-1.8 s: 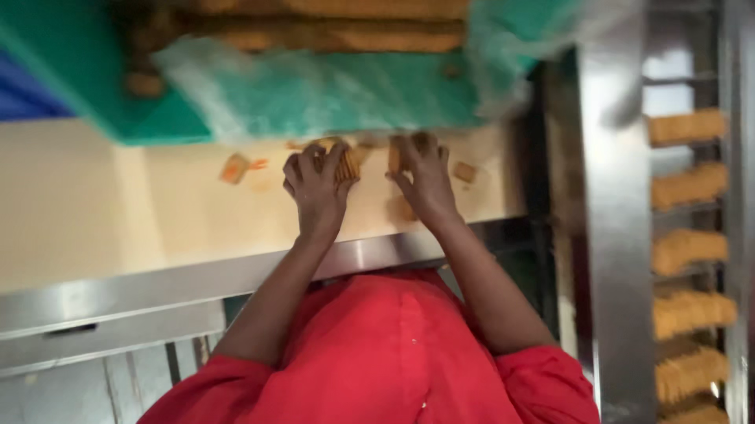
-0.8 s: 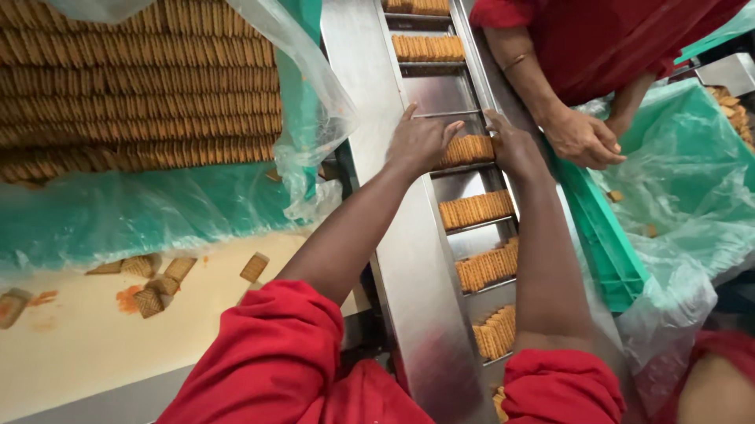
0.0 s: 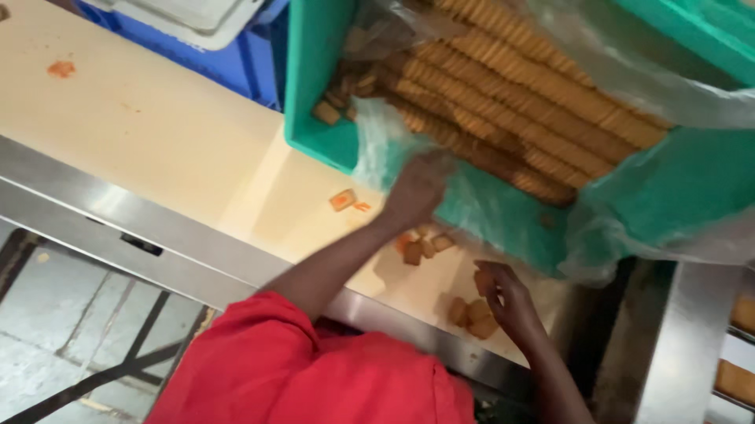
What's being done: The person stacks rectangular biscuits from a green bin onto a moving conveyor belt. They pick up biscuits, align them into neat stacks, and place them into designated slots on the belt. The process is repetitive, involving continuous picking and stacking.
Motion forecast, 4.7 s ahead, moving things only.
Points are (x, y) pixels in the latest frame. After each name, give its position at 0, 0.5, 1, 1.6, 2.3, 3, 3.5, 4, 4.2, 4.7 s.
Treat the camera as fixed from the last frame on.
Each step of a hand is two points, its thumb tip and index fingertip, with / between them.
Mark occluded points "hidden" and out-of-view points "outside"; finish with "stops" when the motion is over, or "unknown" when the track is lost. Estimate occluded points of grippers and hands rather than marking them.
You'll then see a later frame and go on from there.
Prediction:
stack of rectangular biscuits: hidden (418, 114) (412, 109) (411, 114) (401, 199) (362, 239) (544, 413) outside outside outside
left hand: (442, 192)/(451, 166) (400, 140)/(403, 134) (399, 118)/(392, 99) (390, 123)/(395, 98) (358, 203)/(384, 185) (339, 247)/(357, 226) (500, 381)/(543, 376) outside outside outside
right hand: (491, 291)/(481, 266) (462, 161)/(458, 150) (427, 135)/(440, 114) (430, 135)/(440, 117) (418, 234)/(422, 211) (374, 251)/(378, 231) outside outside outside outside

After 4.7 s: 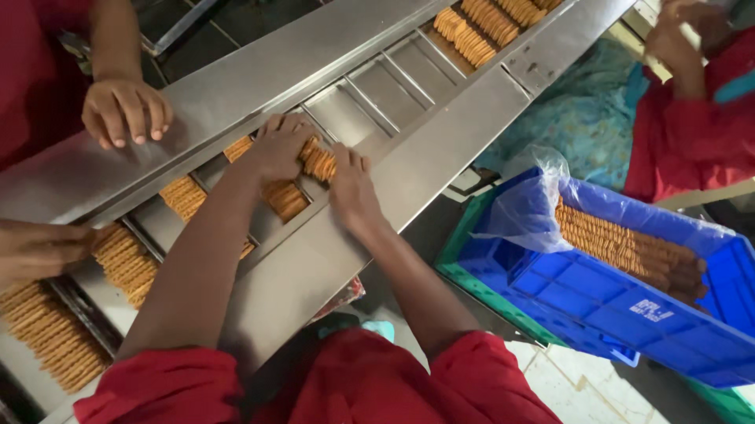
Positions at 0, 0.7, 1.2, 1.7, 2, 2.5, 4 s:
stack of rectangular biscuits: (316, 159) (300, 150) (290, 142) (309, 137) (312, 136) (308, 136) hidden
left hand: (291, 170)/(318, 139) (268, 252)/(285, 220) (176, 331)/(175, 306) (175, 328)/(173, 314) (175, 325)/(175, 310) (326, 325)/(324, 269) outside
right hand: (340, 182)/(334, 145) (354, 174)/(357, 154) (285, 151)/(287, 115) (292, 117)/(305, 114) (295, 107)/(306, 104) (288, 111)/(304, 99) outside

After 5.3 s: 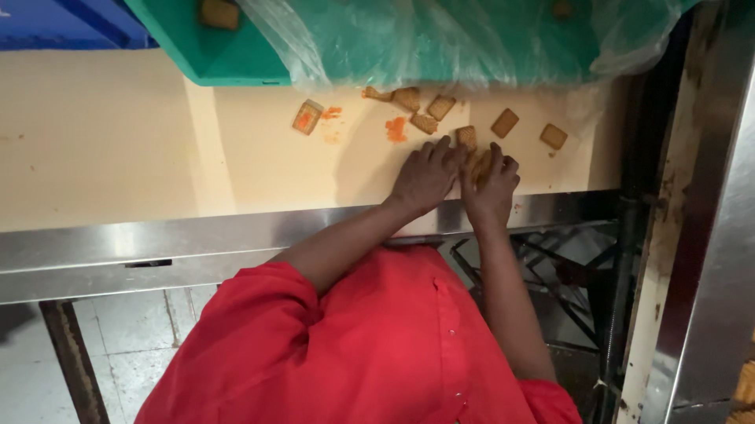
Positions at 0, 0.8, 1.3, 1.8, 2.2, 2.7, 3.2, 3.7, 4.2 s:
stack of rectangular biscuits: (473, 165) (492, 156) (486, 152) (485, 156) (488, 146) (498, 152) outside outside outside
left hand: (451, 178)/(458, 146) (473, 159)/(486, 137) outside (437, 15)/outside (465, 172)/(473, 128) (460, 152)/(473, 115) outside outside outside
right hand: (466, 168)/(495, 144) (488, 174)/(514, 135) (495, 168)/(522, 137) (493, 184)/(520, 145) (496, 175)/(517, 136) (517, 177)/(546, 147) outside outside outside

